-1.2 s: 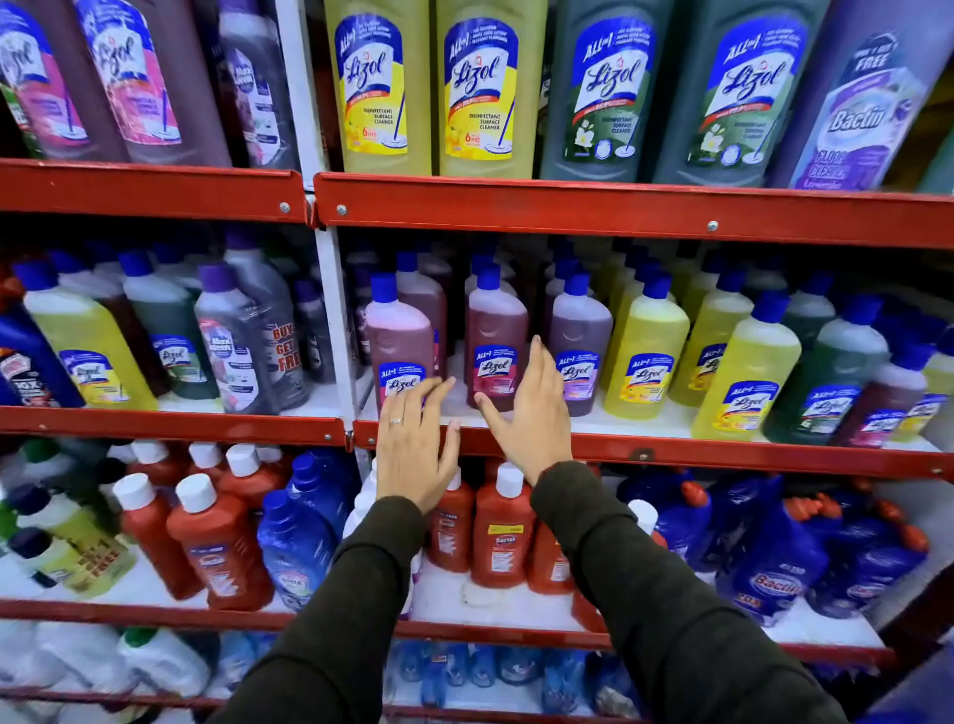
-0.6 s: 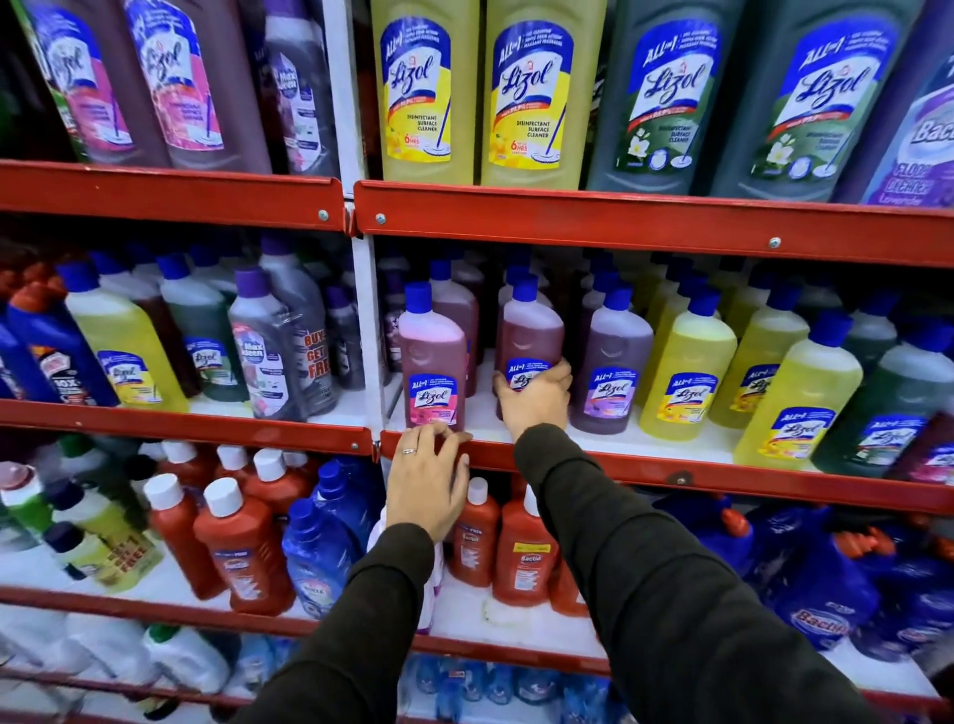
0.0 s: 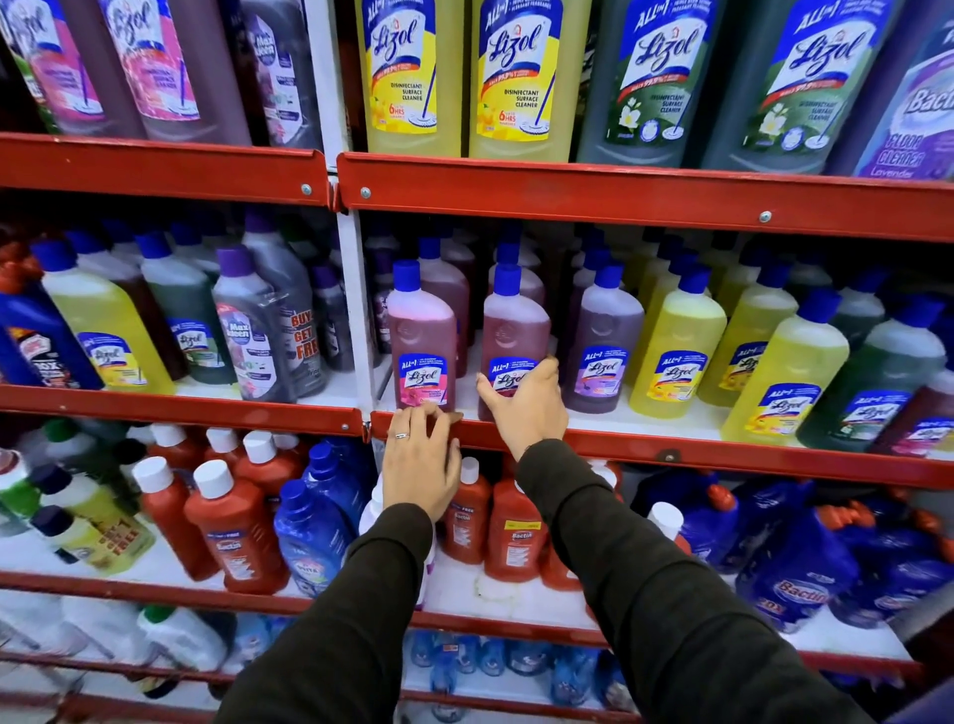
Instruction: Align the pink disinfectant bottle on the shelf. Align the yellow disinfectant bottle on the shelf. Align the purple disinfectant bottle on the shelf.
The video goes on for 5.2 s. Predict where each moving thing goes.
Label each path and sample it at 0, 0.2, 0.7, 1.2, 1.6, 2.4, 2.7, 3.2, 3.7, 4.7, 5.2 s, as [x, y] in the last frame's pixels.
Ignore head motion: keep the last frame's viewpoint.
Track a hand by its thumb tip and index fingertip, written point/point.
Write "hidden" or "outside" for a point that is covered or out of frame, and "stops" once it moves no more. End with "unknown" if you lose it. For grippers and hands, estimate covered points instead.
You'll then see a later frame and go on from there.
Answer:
yellow disinfectant bottle: [680, 345] [680, 345] [680, 345] [680, 345] [680, 345] [681, 342] [681, 349] [691, 357] stops
left hand: [450, 445]/[443, 425] [451, 449]/[444, 426] [453, 453]/[442, 426] [454, 457]/[440, 425] [453, 456]/[438, 424] [453, 464]/[435, 426] [454, 464]/[438, 426] [456, 459]/[441, 424] [539, 465]/[548, 422] [691, 382]/[664, 354] [636, 391]/[624, 355]
right hand: [479, 375]/[536, 365] [479, 375]/[535, 365] [569, 355]/[637, 354] [559, 369]/[622, 367] [559, 380]/[624, 374] [636, 370]/[705, 373] [640, 383]/[700, 385] [644, 394]/[709, 393] [676, 380]/[733, 372] [740, 380]/[728, 366] [721, 392]/[707, 386]

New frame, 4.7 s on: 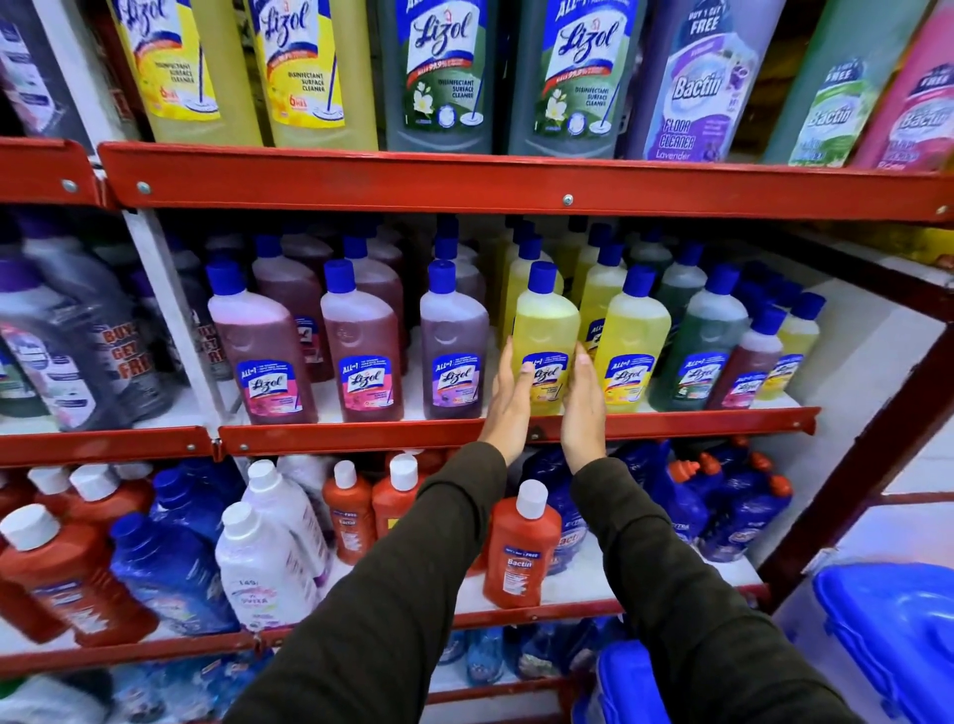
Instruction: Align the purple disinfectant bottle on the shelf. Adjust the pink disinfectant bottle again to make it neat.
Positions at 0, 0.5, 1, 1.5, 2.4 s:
left hand: [532, 363]/[513, 337] [478, 377]/[465, 342] [437, 364]/[423, 333] [441, 367]/[427, 334] [336, 366]/[326, 338]
right hand: [578, 357]/[575, 343] [558, 370]/[549, 365] [491, 360]/[491, 340] [489, 363]/[492, 339] [401, 365]/[394, 349]

